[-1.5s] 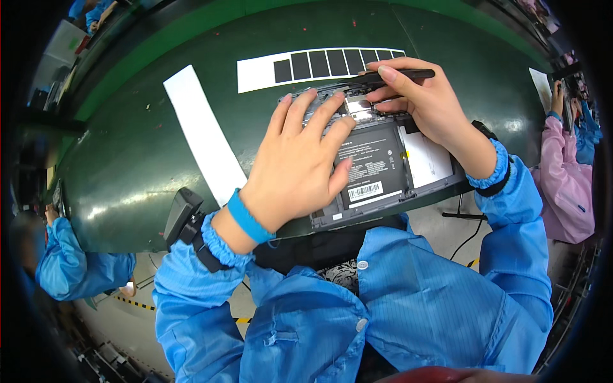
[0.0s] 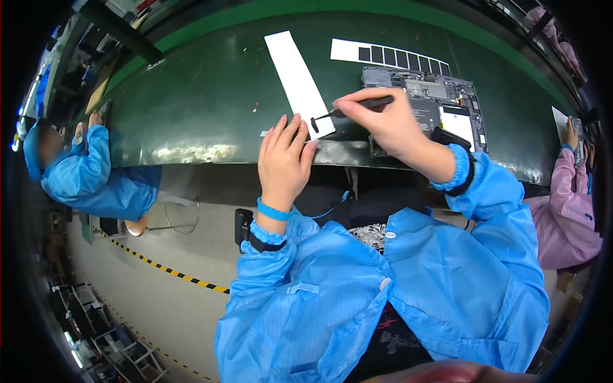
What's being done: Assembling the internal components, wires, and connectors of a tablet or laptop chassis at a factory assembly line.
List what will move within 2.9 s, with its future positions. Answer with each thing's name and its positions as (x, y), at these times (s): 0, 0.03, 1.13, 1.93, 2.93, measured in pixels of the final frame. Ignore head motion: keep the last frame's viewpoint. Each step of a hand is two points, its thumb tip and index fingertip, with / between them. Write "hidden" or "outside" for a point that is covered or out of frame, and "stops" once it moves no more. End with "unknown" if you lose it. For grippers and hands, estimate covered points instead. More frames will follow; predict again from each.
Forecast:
black tweezers: (358, 105) (368, 101) (481, 100) (479, 98) (484, 122)
small black adhesive pad: (314, 124) (321, 119) (452, 100) (451, 93) hidden
left hand: (309, 139)/(306, 123) (309, 139)/(306, 123) (454, 141)/(464, 122) (445, 140)/(458, 120) (375, 153)/(367, 124)
right hand: (347, 105)/(341, 102) (354, 101)/(347, 98) (482, 96)/(471, 93) (479, 93)/(470, 92) (475, 125)/(476, 111)

